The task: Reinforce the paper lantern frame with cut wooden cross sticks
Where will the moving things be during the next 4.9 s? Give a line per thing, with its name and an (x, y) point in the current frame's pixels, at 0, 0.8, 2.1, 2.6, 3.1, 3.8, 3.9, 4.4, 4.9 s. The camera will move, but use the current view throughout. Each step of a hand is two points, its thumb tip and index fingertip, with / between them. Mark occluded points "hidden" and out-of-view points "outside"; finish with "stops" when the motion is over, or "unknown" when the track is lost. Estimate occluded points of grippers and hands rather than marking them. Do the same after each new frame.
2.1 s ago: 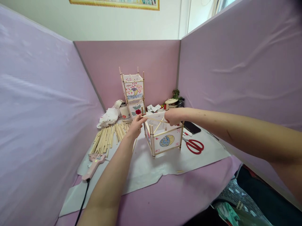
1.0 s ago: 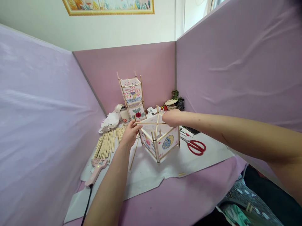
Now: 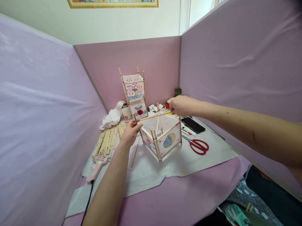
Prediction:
left hand: (143, 124)/(140, 120) (144, 124)/(141, 120) (175, 122)/(175, 121) (174, 121)/(177, 122) (173, 121)/(178, 122) (179, 120)/(177, 123) (179, 120)/(178, 123) stops
right hand: (175, 112)/(175, 114) (173, 115)/(172, 116) (182, 113)/(178, 110) (180, 116)/(177, 115) (180, 116)/(178, 116) (182, 115)/(178, 115) stops

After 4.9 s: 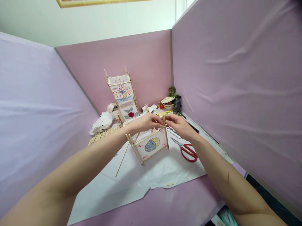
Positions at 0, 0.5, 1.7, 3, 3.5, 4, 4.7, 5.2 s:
red-handled scissors: (185, 150) (185, 150) (185, 151) outside outside outside outside outside
left hand: (163, 127)/(163, 127) (160, 126)/(159, 126) (145, 192)/(144, 187) outside outside outside outside outside
right hand: (165, 121)/(160, 122) (163, 125)/(159, 122) (187, 153)/(191, 154) outside outside outside outside outside

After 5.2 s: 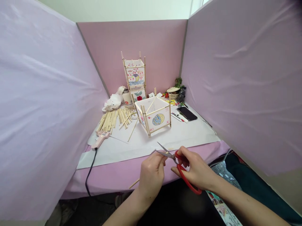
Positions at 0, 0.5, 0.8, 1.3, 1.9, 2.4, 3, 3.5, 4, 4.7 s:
wooden cross stick: (143, 178) (157, 163) (160, 156) (163, 159) (163, 155) (164, 157) (166, 158) (163, 159) (167, 160) (164, 153)
red-handled scissors: (179, 164) (184, 168) (184, 164) (183, 167) (186, 165) (183, 166) (185, 164) (188, 166) (185, 164) (188, 163)
left hand: (162, 159)/(169, 165) (166, 156)/(169, 164) (164, 153)/(168, 156) (167, 157)/(170, 164) (168, 154)/(170, 158) (169, 156)/(171, 163) (169, 154)/(171, 160) (169, 152)/(170, 162) (172, 156)/(175, 160) (169, 151)/(172, 157)
right hand: (175, 169)/(181, 162) (179, 170)/(189, 169) (179, 168)/(188, 166) (179, 169)/(187, 167) (181, 166)/(189, 166) (180, 168)/(187, 166) (178, 166)/(186, 162) (181, 166)/(190, 165) (180, 166)/(186, 162) (181, 165)/(191, 164)

